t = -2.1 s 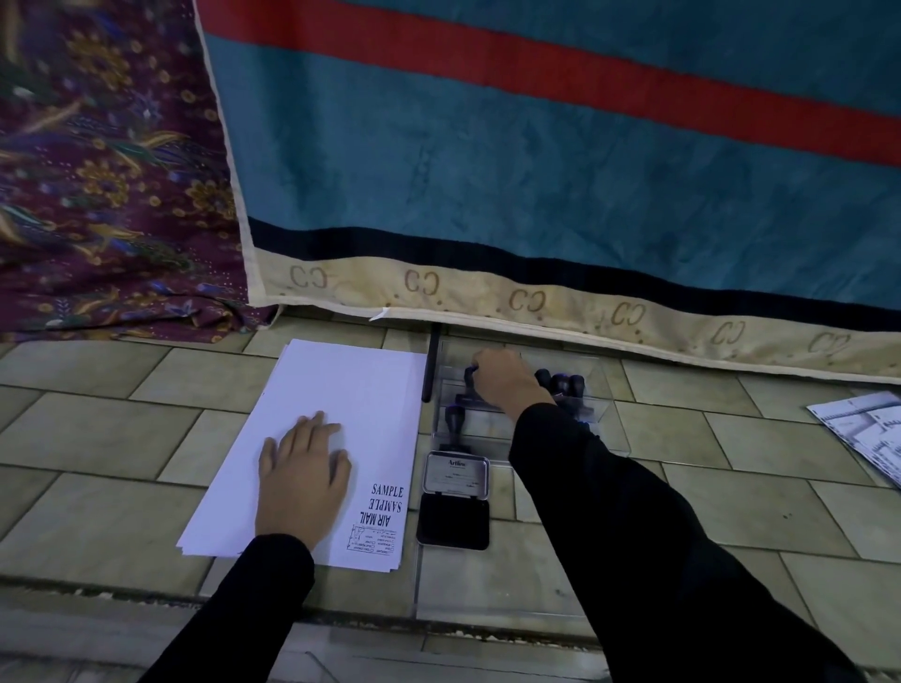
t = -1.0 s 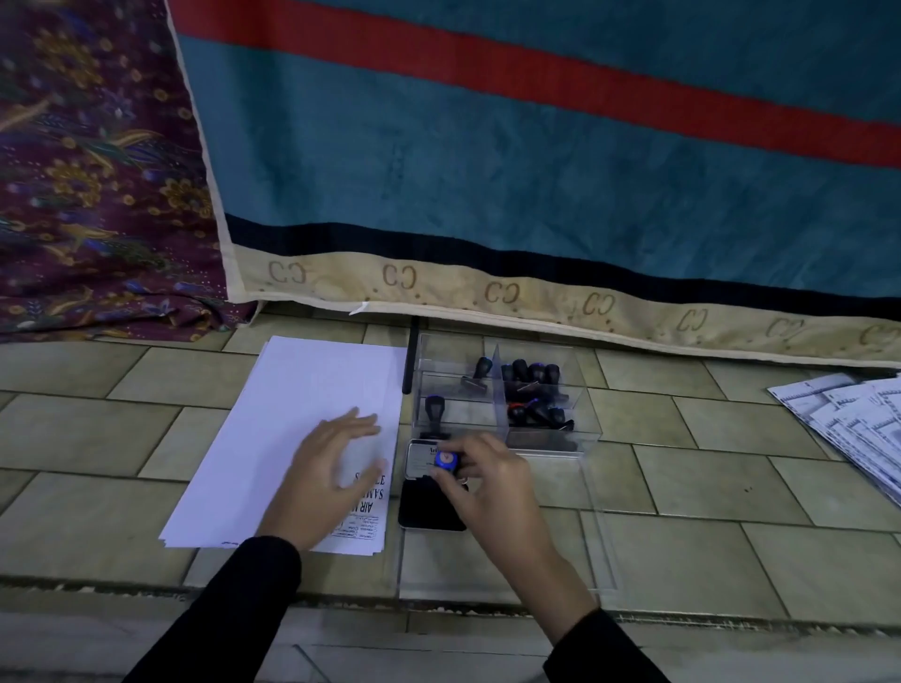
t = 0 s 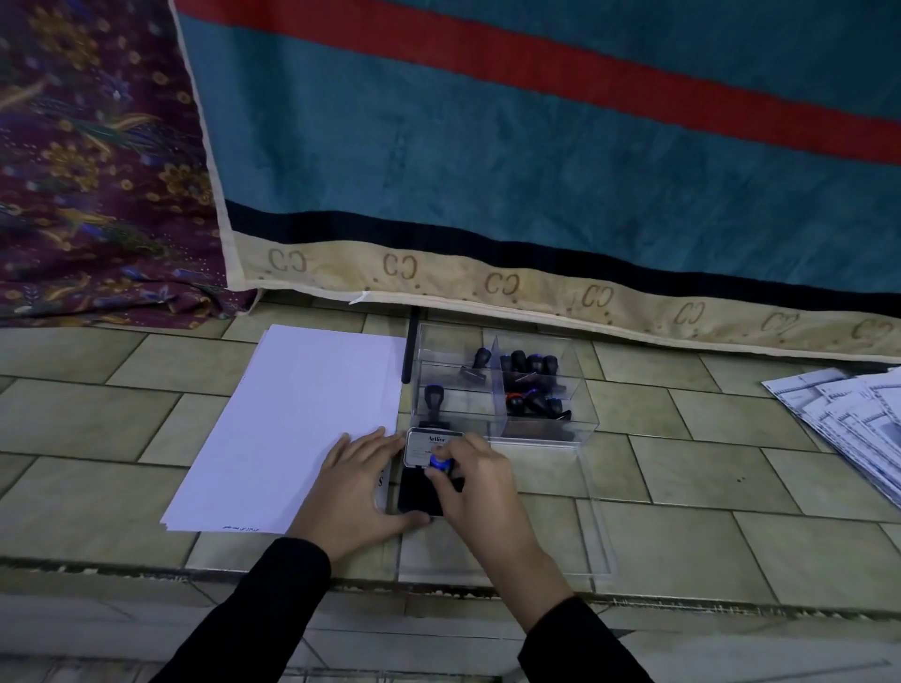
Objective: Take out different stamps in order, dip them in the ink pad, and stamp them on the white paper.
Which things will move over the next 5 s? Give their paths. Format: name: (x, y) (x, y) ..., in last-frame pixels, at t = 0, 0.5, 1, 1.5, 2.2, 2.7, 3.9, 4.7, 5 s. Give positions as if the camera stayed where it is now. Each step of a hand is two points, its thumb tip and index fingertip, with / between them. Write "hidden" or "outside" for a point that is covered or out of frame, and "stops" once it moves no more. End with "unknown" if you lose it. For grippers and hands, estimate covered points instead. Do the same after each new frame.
black stamp with blue cap (FRAGILE): (439, 473) (435, 462) (370, 434) (369, 443) (402, 396) (470, 389) (465, 406) stops
black stamp with light blue cap: (479, 365) (479, 365) (479, 365) (479, 365) (479, 365) (479, 365) (477, 362) (442, 425) (438, 474)
left hand: (432, 515)/(408, 430) (327, 423)/(322, 398) (320, 427)/(314, 403) (320, 428)/(315, 404) (318, 429)/(314, 405) (318, 428)/(314, 404) (319, 429)/(316, 405) (401, 467)/(391, 415) (433, 512)/(410, 425)
right hand: (432, 467)/(434, 460) (426, 454)/(434, 446) (366, 424)/(373, 415) (366, 439)/(370, 432) (402, 393)/(407, 374) (466, 383)/(473, 381) (482, 350)/(477, 335) (444, 418)/(439, 396) (434, 469)/(428, 449)

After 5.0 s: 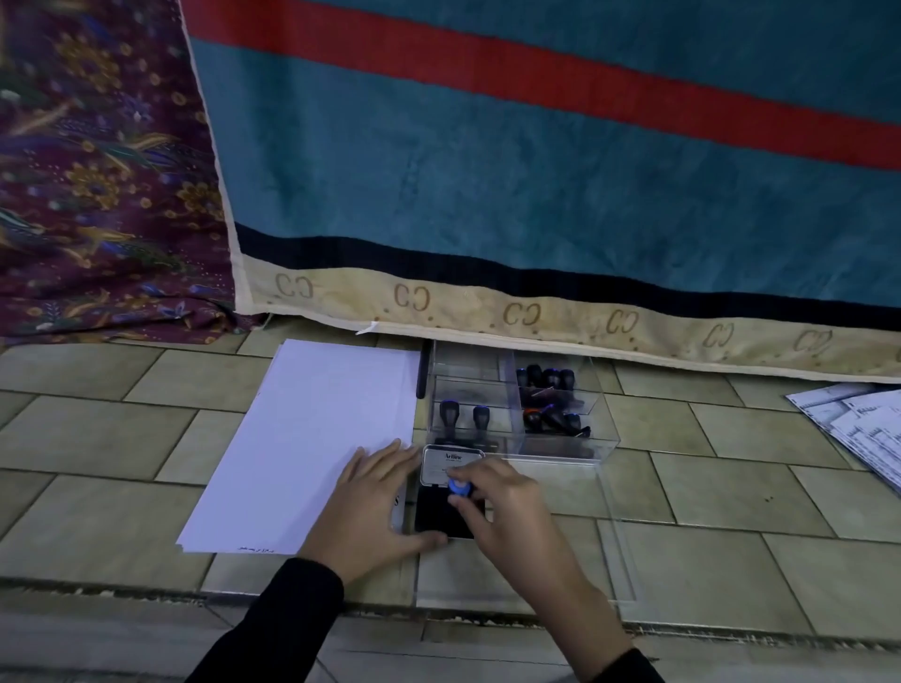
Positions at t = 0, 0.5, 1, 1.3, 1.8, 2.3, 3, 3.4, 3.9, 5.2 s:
black stamp with light blue cap: (458, 497) (455, 495) (453, 479) (397, 439) (388, 447) (387, 449) (477, 379) (476, 407) (466, 413) (466, 413)
left hand: (452, 535)/(426, 442) (450, 534)/(426, 447) (352, 439)/(344, 412) (343, 444)/(335, 418) stops
right hand: (452, 491)/(446, 469) (454, 490)/(442, 468) (449, 472)/(441, 452) (397, 430)/(392, 408) (392, 437)/(385, 422) (396, 438)/(388, 435) (485, 366)/(485, 347) (478, 394)/(477, 389) (540, 364)/(527, 352) (535, 363)/(548, 346)

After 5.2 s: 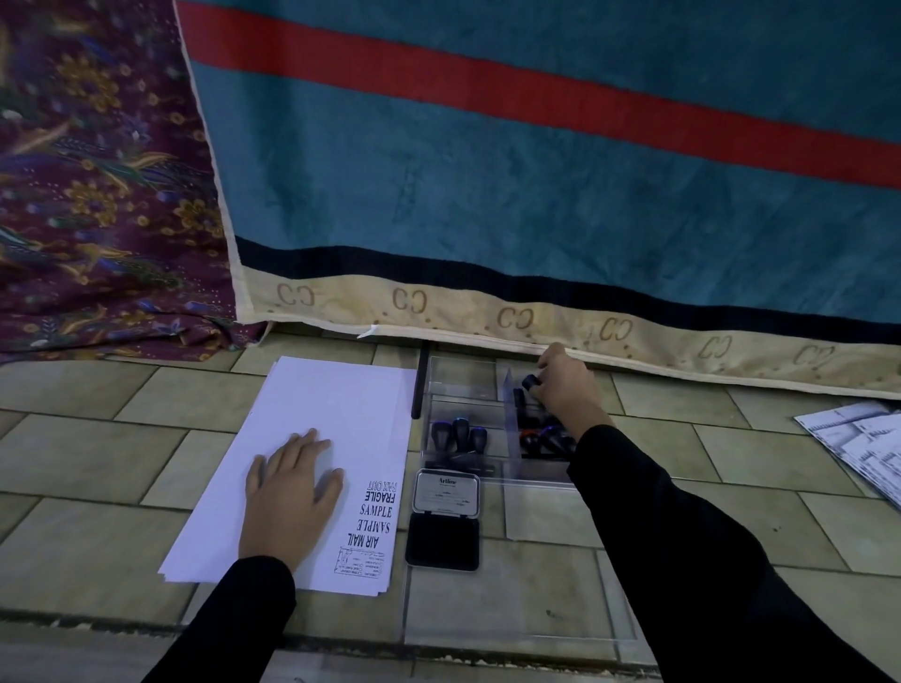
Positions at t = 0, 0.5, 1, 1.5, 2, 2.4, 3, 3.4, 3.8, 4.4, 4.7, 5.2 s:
black stamp with dark blue cap (AMENDED): (531, 389) (525, 391) (539, 372) (450, 516) (446, 535) (451, 534) (407, 460) (384, 461) (381, 467) (380, 471) (439, 368) (453, 392)
left hand: (333, 468)/(327, 441) (334, 468)/(328, 440) (333, 460)/(331, 440) (438, 562)/(423, 457) (446, 569)/(420, 465) (447, 568)/(421, 466) (325, 468)/(331, 441) stops
right hand: (532, 383)/(547, 366) (527, 392)/(527, 367) (541, 366)/(541, 347) (444, 511)/(441, 484) (441, 531)/(434, 509) (445, 530)/(443, 516) (407, 449)/(409, 429) (380, 451)/(382, 430) (385, 457)/(384, 444) (386, 465)/(383, 451) (433, 369)/(441, 349) (457, 380)/(460, 371)

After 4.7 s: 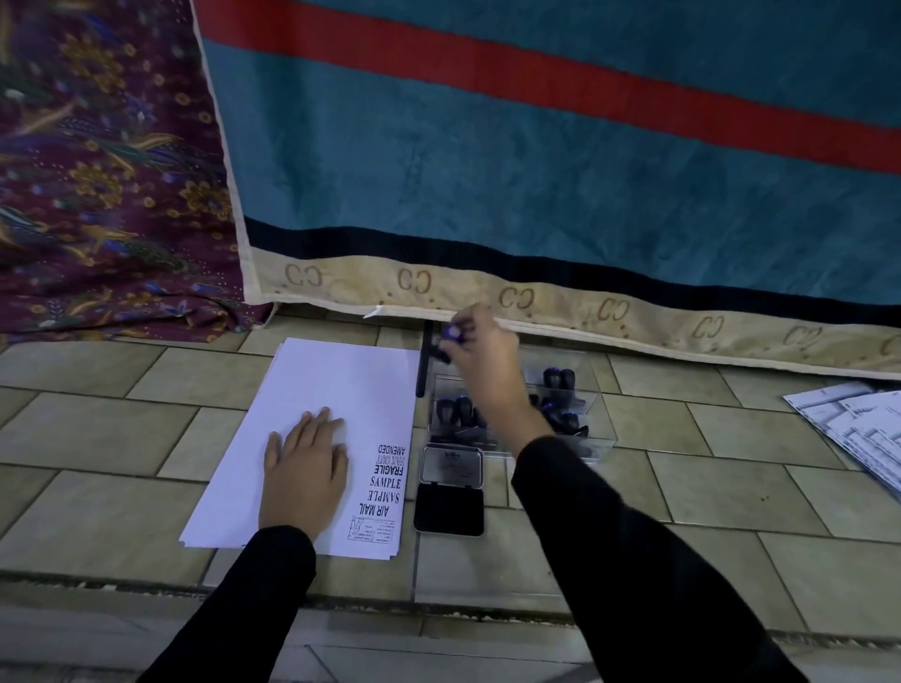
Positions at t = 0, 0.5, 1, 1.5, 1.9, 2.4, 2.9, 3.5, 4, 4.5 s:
black stamp with dark blue cap (AMENDED): (446, 344) (457, 370) (445, 377) stops
wide black stamp with blue cap: (520, 382) (520, 382) (522, 380) (523, 377) (537, 351) (458, 474) (455, 499) (454, 504) (340, 502) (321, 517)
left hand: (336, 444)/(339, 418) (336, 445)/(340, 419) (336, 445)/(339, 420) (333, 445)/(339, 419) (335, 430)/(345, 409) (449, 537)/(426, 437) (449, 535)/(426, 441) (398, 455)/(394, 417) (279, 457)/(277, 431) (276, 457)/(276, 431)
right hand: (439, 347)/(447, 328) (460, 360)/(463, 351) (512, 331)/(499, 326) (524, 369)/(518, 373) (539, 341)/(543, 323) (453, 472)/(451, 448) (448, 494)/(447, 473) (449, 502)/(454, 491) (345, 487)/(341, 470) (323, 504)/(317, 487)

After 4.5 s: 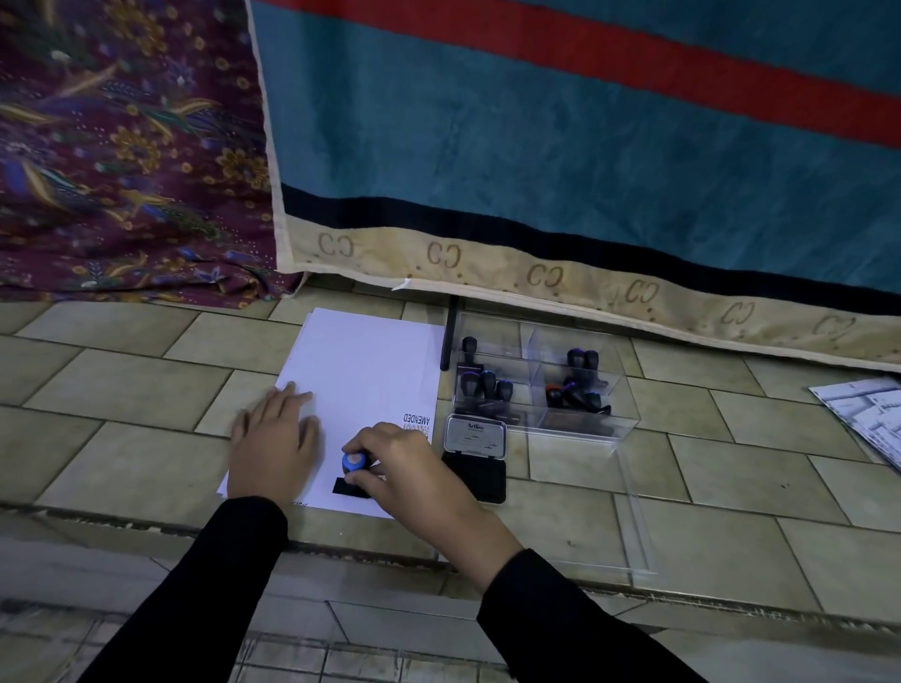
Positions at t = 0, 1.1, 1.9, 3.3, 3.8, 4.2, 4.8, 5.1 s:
wide black stamp with blue cap: (353, 475) (396, 408) (493, 351) stops
black stamp with purple cap (SAMPLE): (574, 360) (574, 360) (574, 360) (553, 350) (484, 452) (477, 460) stops
left hand: (307, 419)/(307, 395) (308, 421)/(307, 398) (312, 421)/(309, 400) (338, 420)/(340, 389) (469, 490)/(450, 413) (476, 499)/(456, 425) stops
right hand: (355, 463)/(349, 447) (398, 402)/(399, 384) (506, 341)/(498, 341) (553, 350)/(561, 328) (479, 453)/(475, 425) (468, 461)/(468, 429) (470, 454)/(473, 434) (470, 461)/(471, 442)

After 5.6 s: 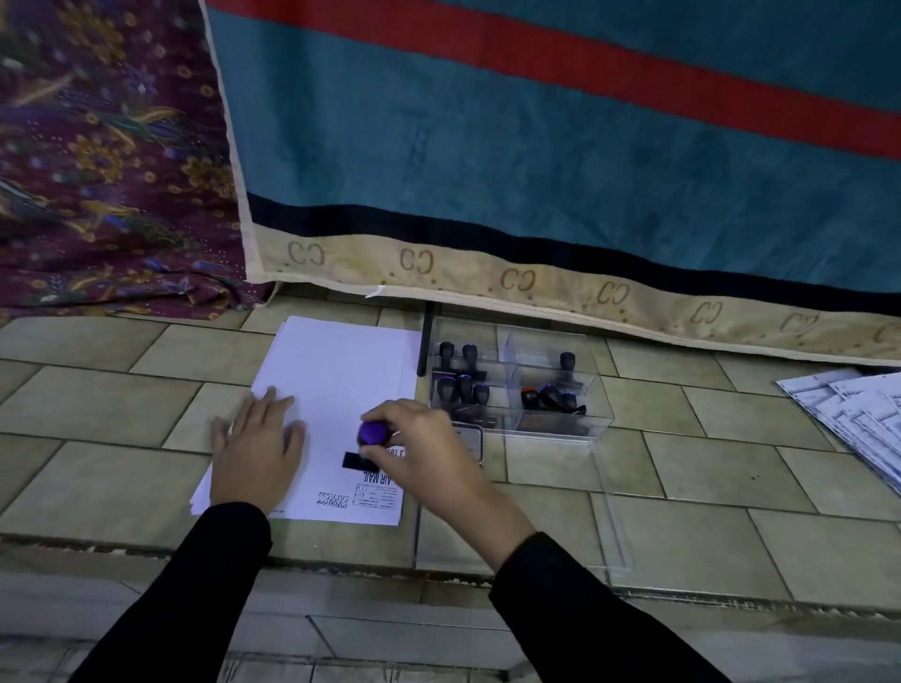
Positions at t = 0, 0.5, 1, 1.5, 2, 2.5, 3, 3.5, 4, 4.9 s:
black stamp with purple cap (SAMPLE): (367, 446) (336, 464) (329, 470) (338, 462) (476, 333) (459, 349) stops
black stamp with indigo cap: (567, 366) (567, 366) (567, 366) (567, 366) (567, 366) (567, 366) (567, 362) (564, 361) (513, 365) (454, 470)
left hand: (296, 423)/(288, 398) (295, 424)/(289, 400) (293, 426)/(288, 400) (295, 424)/(289, 399) (294, 425)/(289, 401) (298, 424)/(293, 403) (299, 425)/(291, 402) (298, 432)/(284, 418) (394, 444)/(379, 400) (448, 505)/(423, 414)
right hand: (360, 445)/(363, 414) (332, 460)/(332, 432) (333, 461)/(332, 452) (336, 457)/(335, 433) (479, 323)/(484, 317) (476, 340)/(465, 331) (574, 351)/(567, 351) (570, 361)/(566, 354) (515, 364)/(517, 343) (444, 463)/(441, 440)

